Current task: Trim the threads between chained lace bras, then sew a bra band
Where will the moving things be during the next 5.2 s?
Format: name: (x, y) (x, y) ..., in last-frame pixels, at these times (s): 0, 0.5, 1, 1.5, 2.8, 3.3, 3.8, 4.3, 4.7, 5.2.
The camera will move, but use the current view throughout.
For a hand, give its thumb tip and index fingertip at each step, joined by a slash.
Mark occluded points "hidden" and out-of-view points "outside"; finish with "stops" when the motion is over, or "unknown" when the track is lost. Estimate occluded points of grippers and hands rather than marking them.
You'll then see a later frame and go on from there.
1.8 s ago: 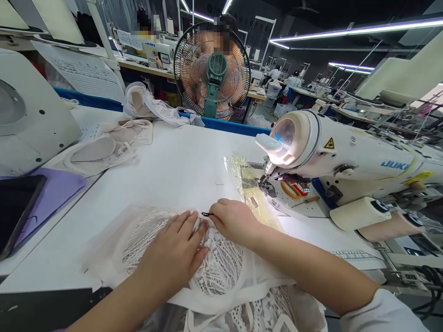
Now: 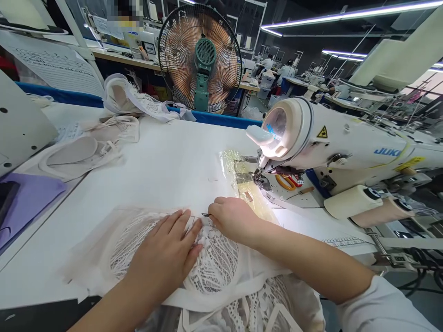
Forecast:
pale pink lace bra: (192, 261) (194, 263) (197, 264) (201, 263) (201, 255) (194, 253) (197, 255) stops
small black thread snips: (208, 215) (238, 217) (218, 219) (238, 221) (245, 221) (225, 218) (231, 220) (240, 221) (232, 221) (238, 223)
left hand: (199, 242)/(200, 222) (195, 240)/(203, 223) (220, 257)/(221, 227) (221, 255)/(222, 229) (214, 239)/(215, 223) (224, 258)/(226, 229) (225, 256)/(229, 228) stops
right hand: (215, 218)/(216, 221) (241, 218)/(239, 222) (221, 220)/(222, 222) (247, 221)/(244, 227) (251, 223)/(249, 228) (229, 219)/(229, 223) (239, 221)/(237, 225) (247, 222)/(244, 226) (240, 224)/(238, 227) (246, 224)/(243, 228)

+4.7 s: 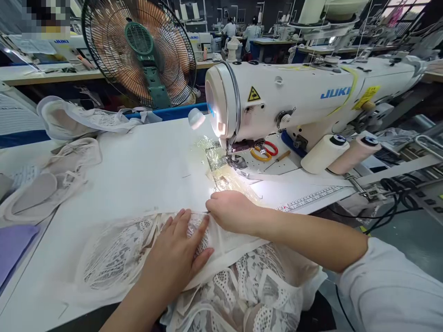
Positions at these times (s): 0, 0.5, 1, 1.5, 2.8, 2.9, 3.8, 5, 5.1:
pale pink lace bra: (179, 254) (178, 252) (175, 247) (158, 234) (156, 236) (156, 236) (162, 237) (166, 236) (167, 235)
small black thread snips: (208, 212) (215, 212) (238, 204) (208, 211) (227, 214) (230, 210) (245, 206) stops
left hand: (207, 245)/(206, 220) (207, 244)/(205, 219) (192, 240)/(198, 218) (205, 240)/(205, 218) (206, 238)/(207, 218) (206, 238)/(208, 218) (223, 238)/(220, 220) (247, 244)/(238, 221) (249, 245)/(243, 220)
right hand: (216, 212)/(215, 215) (220, 211)/(220, 215) (236, 207)/(235, 211) (210, 210)/(211, 213) (230, 211)/(230, 216) (233, 210)/(233, 215) (243, 206)/(243, 210) (245, 210)/(243, 213) (243, 210)/(242, 214)

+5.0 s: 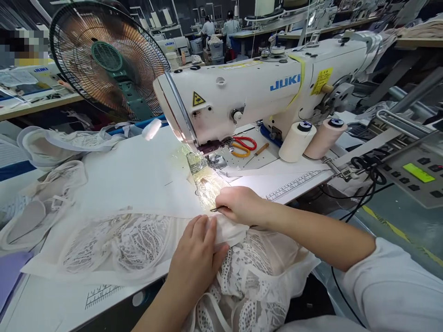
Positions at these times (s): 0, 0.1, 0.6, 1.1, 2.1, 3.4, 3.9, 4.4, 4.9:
pale pink lace bra: (141, 246) (141, 246) (145, 243) (147, 242) (146, 243) (132, 256) (176, 236) (179, 231) (172, 231)
small black thread snips: (217, 209) (215, 210) (219, 212) (223, 209) (246, 195) (268, 162) stops
left hand: (225, 242)/(216, 221) (227, 243)/(220, 219) (230, 242)/(222, 217) (235, 242)/(226, 215) (231, 242)/(228, 217) (233, 272)/(230, 244) (233, 313)/(243, 277) (198, 234)/(194, 212) (196, 229)/(199, 209)
right hand: (221, 210)/(221, 213) (219, 210)/(220, 214) (226, 210)/(227, 213) (228, 208)/(229, 210) (251, 196)/(250, 196) (222, 222)/(226, 219) (214, 207)/(220, 205) (217, 213)/(216, 214) (212, 205)/(215, 205)

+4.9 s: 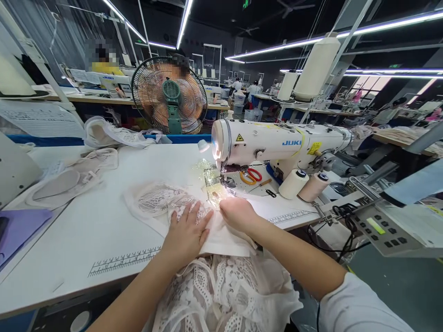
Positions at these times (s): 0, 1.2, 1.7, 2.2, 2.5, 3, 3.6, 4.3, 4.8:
pale pink lace bra: (186, 224) (187, 215) (186, 221) (192, 220) (196, 212) (199, 208) (201, 205) (201, 207) (201, 209)
left hand: (206, 228)/(210, 213) (206, 229)/(212, 215) (203, 237)/(211, 223) unknown
right hand: (223, 212)/(224, 214) (225, 168)/(224, 173) (238, 125)/(236, 131) (209, 223)/(206, 220) (218, 230)/(215, 215) (226, 217)/(224, 202) (230, 214)/(226, 203) (233, 222)/(229, 211) (234, 228)/(229, 209)

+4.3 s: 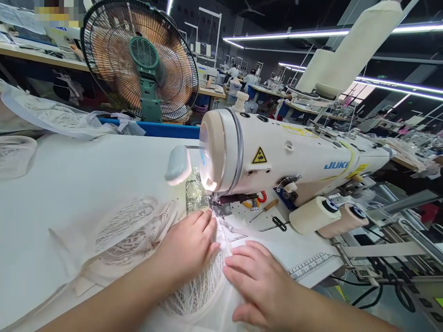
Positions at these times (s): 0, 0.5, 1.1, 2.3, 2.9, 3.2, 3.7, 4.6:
pale pink lace bra: (173, 272) (172, 273) (172, 272) (173, 259) (185, 242) (187, 240) (190, 237) (189, 224)
left hand: (216, 241)/(216, 222) (216, 244)/(215, 225) (216, 242)/(215, 221) (198, 281)/(207, 243) (178, 282)/(201, 233) (190, 285)/(210, 226) (211, 279)/(218, 228) (206, 254)/(212, 223)
right hand: (233, 328)/(224, 277) (233, 331)/(224, 273) (230, 322)/(225, 270) (229, 314)/(225, 267) (221, 301)/(223, 262) (221, 302)/(224, 265) (219, 299)/(223, 265) (213, 278)/(220, 251)

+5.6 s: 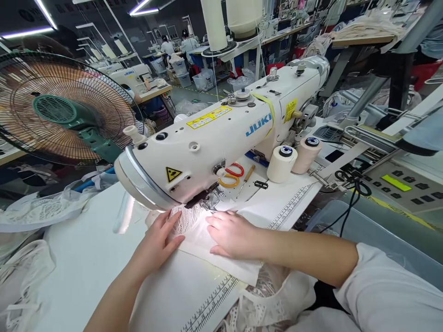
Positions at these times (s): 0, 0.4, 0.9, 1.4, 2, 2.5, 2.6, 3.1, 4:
pale pink lace bra: (187, 224) (185, 222) (178, 220) (178, 219) (176, 215) (175, 215) (175, 214) (161, 206) (148, 195)
left hand: (181, 232)/(178, 214) (180, 230)/(178, 210) (189, 233)/(192, 220) (221, 251)/(219, 233) (226, 255)/(224, 257) (225, 268)/(234, 247) (224, 271)/(234, 249) (213, 256)/(224, 241) (196, 235)/(208, 222)
right hand: (209, 255)/(215, 237) (222, 257)/(223, 239) (230, 250)/(228, 240) (234, 242)/(230, 237) (240, 259)/(234, 248) (246, 270)/(240, 254) (246, 270)/(240, 255) (232, 262)/(225, 244) (212, 245)/(211, 227)

